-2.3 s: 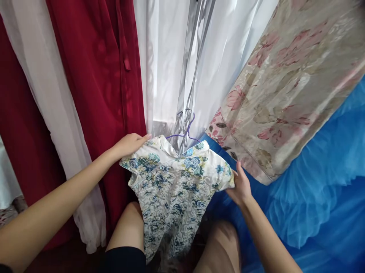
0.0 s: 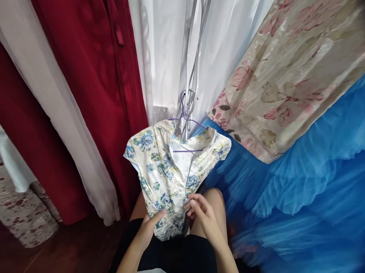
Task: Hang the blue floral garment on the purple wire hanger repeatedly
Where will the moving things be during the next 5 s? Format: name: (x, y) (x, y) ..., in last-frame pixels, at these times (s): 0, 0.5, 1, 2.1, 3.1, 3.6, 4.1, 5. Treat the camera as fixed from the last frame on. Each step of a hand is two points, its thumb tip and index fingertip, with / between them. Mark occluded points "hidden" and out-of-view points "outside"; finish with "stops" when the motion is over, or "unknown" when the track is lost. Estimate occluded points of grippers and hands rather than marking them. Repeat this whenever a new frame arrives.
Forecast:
blue floral garment: (172, 180) (177, 176) (179, 175) (181, 174) (181, 173) (180, 165) (184, 171) (187, 192)
left hand: (162, 206)/(165, 197) (148, 200)/(142, 197) (183, 201)/(183, 206) (184, 208)/(187, 210) (184, 212)/(185, 216) (188, 216)/(188, 221) (188, 140)/(192, 139) (158, 170)/(161, 171)
right hand: (192, 200)/(188, 199) (193, 197)/(195, 209) (186, 192)/(190, 204) (188, 199)/(188, 205) (194, 193)/(195, 204) (196, 133)/(194, 139) (195, 143)/(197, 151) (210, 192)/(207, 194)

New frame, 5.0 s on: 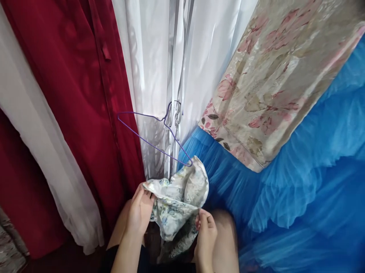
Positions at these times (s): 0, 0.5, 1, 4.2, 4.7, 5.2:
blue floral garment: (177, 209) (179, 243) (212, 200) (168, 184) (169, 192) (170, 190)
purple wire hanger: (162, 127) (162, 127) (162, 127) (181, 118) (182, 130) (182, 130)
left hand: (145, 184)/(149, 186) (180, 218)/(180, 213) (165, 205)/(158, 210) unknown

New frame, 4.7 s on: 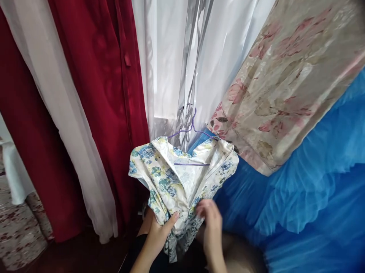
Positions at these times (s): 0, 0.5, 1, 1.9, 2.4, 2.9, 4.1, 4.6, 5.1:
blue floral garment: (178, 190) (180, 188) (184, 191) (182, 187) (187, 189) (185, 179) (197, 223) (202, 249) (211, 236)
left hand: (176, 212)/(169, 195) (180, 214)/(175, 197) (168, 215)/(156, 208) (181, 221)/(184, 223) (195, 145)/(196, 148) (155, 127)/(155, 127) (183, 195)/(187, 200) (195, 213)/(201, 208) (158, 209)/(153, 215)
right hand: (207, 201)/(202, 211) (188, 204)/(186, 207) (191, 213)/(194, 226) (199, 142)/(199, 146) (198, 150)/(200, 157) (190, 168)/(192, 174) (203, 208)/(199, 209) (205, 232)/(200, 227) (236, 233)/(241, 226)

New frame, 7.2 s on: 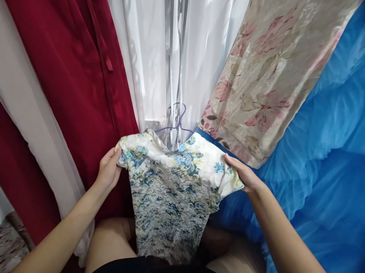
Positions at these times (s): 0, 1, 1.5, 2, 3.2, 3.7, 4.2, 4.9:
blue floral garment: (172, 193) (140, 194) (153, 197) (161, 199) (173, 185) (167, 187) (172, 183) (189, 249)
purple wire hanger: (180, 127) (144, 117) (169, 133) stops
right hand: (223, 153)/(211, 158) (207, 255)/(183, 213) unknown

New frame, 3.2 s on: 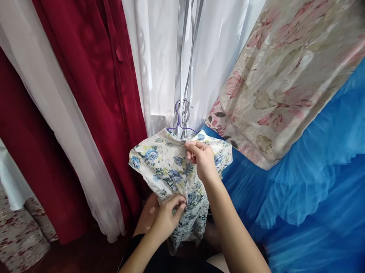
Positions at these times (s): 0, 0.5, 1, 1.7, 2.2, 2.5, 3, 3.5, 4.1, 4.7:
blue floral garment: (180, 180) (175, 182) (177, 178) (194, 244) (220, 205) (190, 185) (172, 178) (177, 188) (188, 186) (190, 184)
purple wire hanger: (179, 127) (179, 127) (179, 127) (179, 127) (179, 127) (179, 127) (179, 127) (179, 127) (181, 122) (170, 116)
left hand: (183, 202)/(186, 203) (173, 137)/(175, 142) (133, 165)/(132, 171) (202, 209)/(204, 205) (182, 210)/(175, 216) (163, 182)/(156, 190) (128, 142)/(132, 142) (147, 129)/(141, 139) (164, 131)/(163, 135) (159, 125)/(160, 124)
right hand: (186, 142)/(186, 149) (180, 156)/(184, 162) (183, 181)/(188, 190) (205, 218)/(198, 228) (239, 161)/(243, 161) (199, 139)/(199, 139) (200, 143)/(200, 143) (223, 148)/(217, 152) (253, 130)/(243, 138) (234, 142)/(232, 128)

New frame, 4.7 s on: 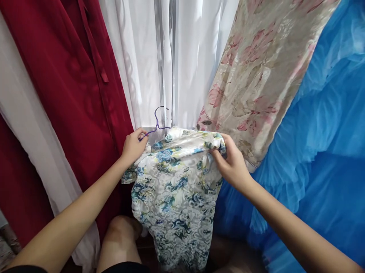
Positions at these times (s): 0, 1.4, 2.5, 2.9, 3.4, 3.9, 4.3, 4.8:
blue floral garment: (177, 193) (184, 201) (158, 203) (176, 193) (170, 194) (162, 200) (167, 192) (164, 184)
purple wire hanger: (157, 128) (193, 128) (173, 139) stops
left hand: (147, 137)/(149, 137) (135, 162)/(150, 159) unknown
right hand: (213, 149)/(210, 137) (235, 153)/(234, 158) (177, 215)/(178, 234) (175, 224)/(176, 242) (177, 158)/(176, 165) (175, 157)/(174, 165) (169, 161)/(169, 172) (172, 180)/(172, 190)

